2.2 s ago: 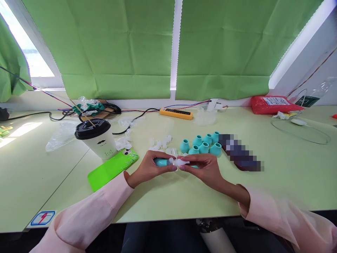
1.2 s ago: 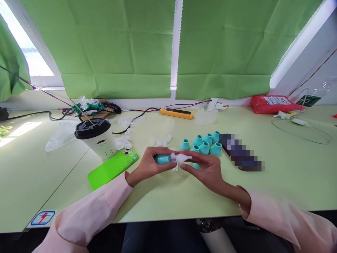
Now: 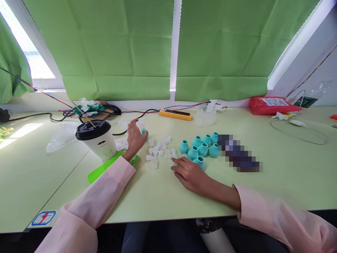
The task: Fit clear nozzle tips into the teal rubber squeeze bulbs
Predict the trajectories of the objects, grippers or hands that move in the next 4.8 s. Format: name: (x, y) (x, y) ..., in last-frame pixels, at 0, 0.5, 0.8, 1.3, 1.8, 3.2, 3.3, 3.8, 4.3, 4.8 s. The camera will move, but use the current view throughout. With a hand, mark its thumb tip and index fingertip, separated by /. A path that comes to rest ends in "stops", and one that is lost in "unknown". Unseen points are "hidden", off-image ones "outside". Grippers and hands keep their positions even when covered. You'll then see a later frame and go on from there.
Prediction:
teal rubber squeeze bulb: (193, 153) (193, 153) (193, 153) (193, 153) (193, 153) (193, 153) (193, 149) (192, 150) (186, 146) (187, 162)
clear plastic connector tube: hidden (177, 164) (177, 165) (176, 166) (177, 165) (171, 154) (171, 155) (168, 153) (171, 154) (168, 155)
left hand: (145, 131)/(139, 121) (163, 159)/(163, 160) (163, 156)/(162, 160) (172, 163)/(173, 164) (174, 166)/(179, 161) (172, 160)/(174, 150) (173, 161)/(174, 150) (171, 158)/(172, 148) (173, 161)/(173, 153) (170, 157)/(171, 152)
right hand: (178, 172)/(173, 171) (178, 171)/(174, 168) (177, 171)/(172, 169) (176, 171)/(173, 163) (179, 167)/(175, 160) (190, 152)/(197, 147) (189, 153)/(197, 147) (192, 146)/(194, 145) (194, 147)/(196, 143) (180, 169)/(181, 159)

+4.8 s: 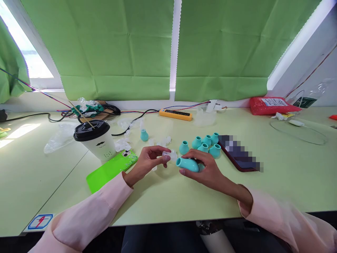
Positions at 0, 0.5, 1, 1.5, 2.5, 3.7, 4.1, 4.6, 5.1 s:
teal rubber squeeze bulb: (189, 164) (190, 166) (190, 168) (188, 164) (186, 166) (188, 170) (186, 172) (188, 173) (188, 175)
clear plastic connector tube: (168, 156) (171, 159) (173, 161) (172, 159) (177, 157) (177, 161) (176, 162) (177, 163) (180, 161)
translucent white nozzle tip: hidden hidden hidden hidden (154, 151) (169, 157) (170, 159) (170, 159) (174, 155)
left hand: (170, 158)/(172, 153) (173, 162)/(174, 158) (174, 167)/(176, 159) (174, 163)/(177, 155) (149, 156)/(151, 158) (170, 157)/(175, 158) (170, 159)/(174, 157) (171, 163)/(177, 163) (174, 161)/(180, 159)
right hand: (181, 170)/(182, 160) (180, 170)/(182, 160) (178, 173)/(182, 162) (177, 174)/(180, 159) (182, 169)/(178, 157) (179, 170)/(176, 165) (178, 171)/(175, 161) (177, 171)/(174, 169) (180, 167)/(175, 166)

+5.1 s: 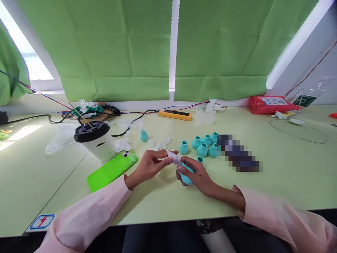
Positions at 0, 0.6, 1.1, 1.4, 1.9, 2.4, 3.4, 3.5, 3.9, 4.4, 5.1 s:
teal rubber squeeze bulb: (186, 175) (169, 158) (137, 144) stops
teal rubber squeeze bulb: (200, 160) (200, 160) (200, 160) (200, 160) (200, 160) (200, 160) (200, 160) (200, 160) (200, 160) (200, 160) (193, 165)
clear plastic connector tube: (178, 161) (162, 146) (134, 136) stops
translucent white nozzle tip: (172, 155) (157, 141) (131, 131) stops
clear plastic connector tube: hidden hidden (173, 156) (173, 156) (173, 159) (172, 162) (175, 172) (175, 172) (175, 170) (174, 170) (167, 163)
left hand: (173, 161)/(178, 159) (160, 148)/(162, 140) (137, 135)/(134, 129) (140, 136)/(134, 122) (165, 160)/(171, 152) (163, 158)/(166, 155) (169, 172)/(173, 169) (170, 172)/(174, 170) (170, 174)/(175, 170) (173, 175)/(177, 167) (167, 166)/(167, 163)
right hand: (178, 167)/(174, 166) (177, 171)/(175, 158) (175, 181)/(173, 170) (177, 178)/(175, 176) (171, 176)/(165, 160) (179, 170)/(171, 169) (172, 176)/(172, 168) (172, 175)/(172, 168) (173, 171)/(171, 162) (173, 172)/(176, 167) (186, 163)/(190, 153)

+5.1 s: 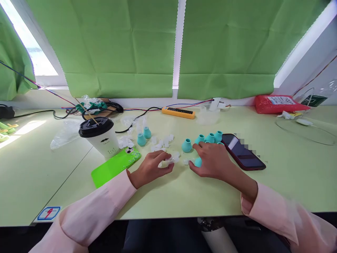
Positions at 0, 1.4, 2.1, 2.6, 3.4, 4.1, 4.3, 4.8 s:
teal rubber squeeze bulb: (199, 162) (188, 163) (185, 167) (187, 169) (191, 173) (196, 159) (195, 160) (194, 165)
clear plastic connector tube: (172, 160) (169, 154) (174, 160) (173, 164) (176, 164) (191, 147) (190, 147) (187, 156)
left hand: (172, 163)/(171, 160) (168, 154)/(171, 147) (173, 163)/(174, 154) (174, 169)/(176, 160) (178, 169)/(181, 160) (176, 162)/(183, 153) (174, 158)/(179, 148) (157, 150)/(163, 150)
right hand: (191, 160)/(194, 151) (181, 169)/(182, 152) (180, 168)/(180, 161) (179, 173)/(182, 164) (181, 172)/(179, 165) (190, 150)/(191, 146) (190, 151)/(192, 148) (187, 162)/(187, 156)

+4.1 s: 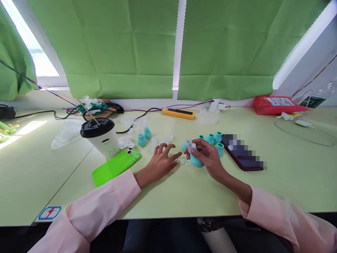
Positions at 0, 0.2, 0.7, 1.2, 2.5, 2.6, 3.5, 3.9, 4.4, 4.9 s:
teal rubber squeeze bulb: (196, 159) (195, 160) (194, 165) (193, 163) (194, 165) (194, 164) (155, 149) (144, 146) stops
clear plastic connector tube: (191, 147) (191, 147) (188, 156) (182, 158) (182, 158) (182, 157) (152, 137) (144, 138) stops
translucent white nozzle tip: hidden hidden (158, 149) (166, 144) (176, 153) (175, 153) (151, 131) (143, 132) stops
left hand: (176, 162)/(183, 154) (174, 158)/(179, 148) (157, 151)/(163, 151) (166, 147)/(169, 138) (175, 156)/(180, 154) (175, 156)/(180, 154) (153, 134)/(153, 131) (146, 132)/(145, 129) (145, 132)/(145, 127) (165, 152)/(166, 152)
right hand: (190, 150)/(191, 147) (190, 151)/(192, 148) (187, 162)/(187, 156) (182, 164)/(180, 158) (183, 164)/(180, 155) (182, 163)/(180, 156) (184, 162)/(182, 150) (183, 163)/(179, 159) (186, 164)/(182, 160) (182, 163)/(177, 160)

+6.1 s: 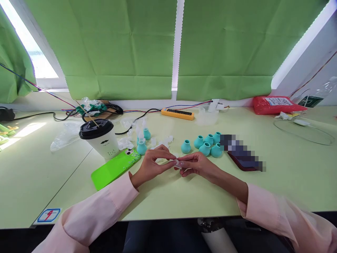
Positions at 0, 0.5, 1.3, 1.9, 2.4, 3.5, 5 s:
teal rubber squeeze bulb: (186, 146) (186, 146) (186, 146) (186, 146) (185, 147) (186, 162) (194, 153)
clear plastic connector tube: (178, 164) (180, 164) (178, 166) (171, 155) (169, 151) (172, 159) (192, 142)
left hand: (176, 164)/(178, 160) (177, 167)/(182, 162) (177, 171)/(182, 163) (175, 159)/(175, 151) (173, 154)/(174, 152) (174, 161)/(176, 160) (164, 152)/(166, 146)
right hand: (180, 164)/(175, 163) (181, 163)/(176, 166) (181, 161)/(178, 168) (184, 150)/(188, 141) (187, 151)/(190, 138) (181, 164)/(178, 158) (193, 146)/(192, 146)

